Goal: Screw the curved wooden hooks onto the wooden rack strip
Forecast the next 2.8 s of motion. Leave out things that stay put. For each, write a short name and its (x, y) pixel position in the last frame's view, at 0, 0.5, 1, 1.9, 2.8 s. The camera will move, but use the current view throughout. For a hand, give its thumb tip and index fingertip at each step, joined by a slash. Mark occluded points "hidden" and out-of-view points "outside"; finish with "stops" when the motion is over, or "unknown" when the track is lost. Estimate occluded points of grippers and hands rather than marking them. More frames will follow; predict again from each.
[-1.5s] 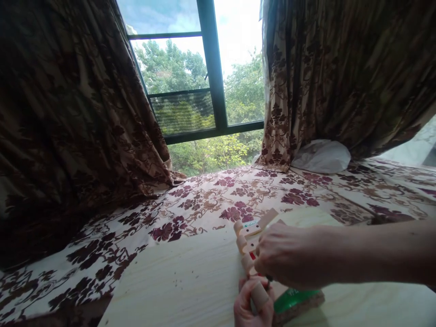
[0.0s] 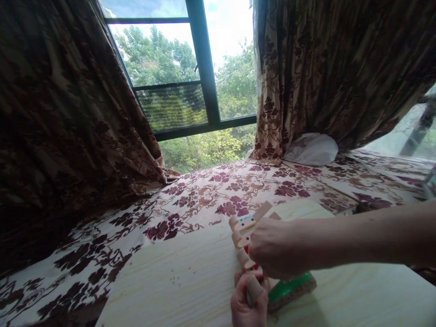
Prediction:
left hand: (265, 280)/(262, 281) (266, 284)/(263, 283) (266, 281)/(264, 282) (268, 283)/(263, 290) (268, 285)/(264, 300)
right hand: (266, 266)/(277, 267) (265, 273)/(265, 271) (254, 265)/(260, 266) (273, 273)/(277, 274) (268, 279)/(272, 275)

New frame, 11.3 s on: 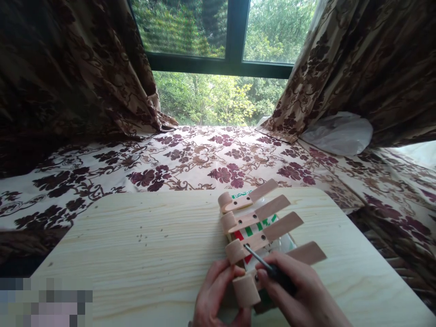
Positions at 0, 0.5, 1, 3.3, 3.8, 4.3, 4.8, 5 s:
black-handled screwdriver: (272, 270) (272, 271) (275, 274) (273, 272) (264, 262) (266, 255) (262, 250) (262, 251)
left hand: (237, 297)/(243, 273) (246, 294)/(244, 271) (250, 294)/(247, 272) (243, 294)/(240, 272) outside/(237, 303) (264, 323)/(259, 281) (254, 293)/(252, 270) (263, 317)/(261, 282)
right hand: (261, 274)/(256, 281) (260, 280)/(257, 288) (261, 281)/(258, 285) (261, 279)/(263, 294) (257, 276)/(256, 280) (256, 269)/(254, 270) (255, 264)/(250, 265) (256, 264)/(248, 263)

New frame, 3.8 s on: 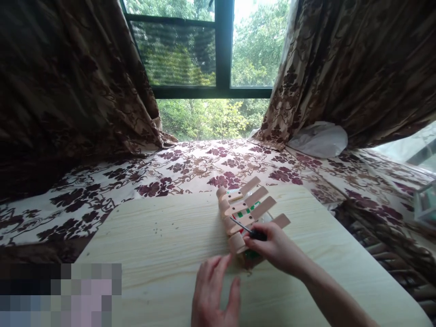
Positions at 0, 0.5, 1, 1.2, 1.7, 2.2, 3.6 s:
black-handled screwdriver: (250, 232) (251, 227) (250, 226) (249, 226) (250, 227) (265, 226) (255, 229)
left hand: (233, 277)/(231, 256) (250, 269)/(247, 246) (244, 251)/(243, 240) (249, 264)/(249, 246) (257, 270)/(248, 241) (252, 266)/(245, 239) (251, 266)/(246, 239)
right hand: (245, 240)/(246, 245) (245, 235)/(244, 239) (245, 235)/(242, 238) (245, 234)/(240, 236) (246, 235)/(241, 237) (270, 231)/(255, 227) (263, 228)/(262, 233)

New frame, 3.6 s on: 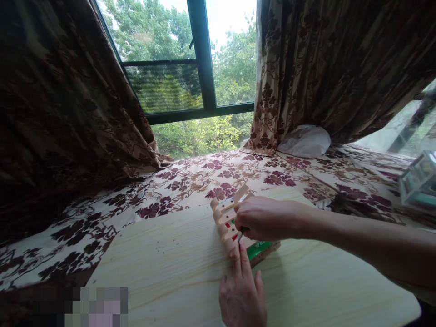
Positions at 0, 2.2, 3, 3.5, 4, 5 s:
right hand: (249, 229)/(250, 234) (239, 230)/(234, 229) (239, 229)/(235, 228) (238, 230)/(236, 229) (241, 227)/(235, 228) (243, 227)/(237, 231)

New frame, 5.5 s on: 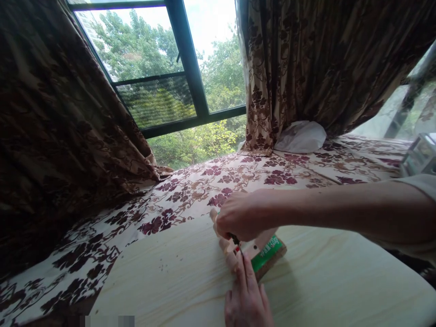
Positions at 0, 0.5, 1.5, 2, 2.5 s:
black-handled screwdriver: (236, 240) (237, 238) (238, 240) (239, 245) (240, 248)

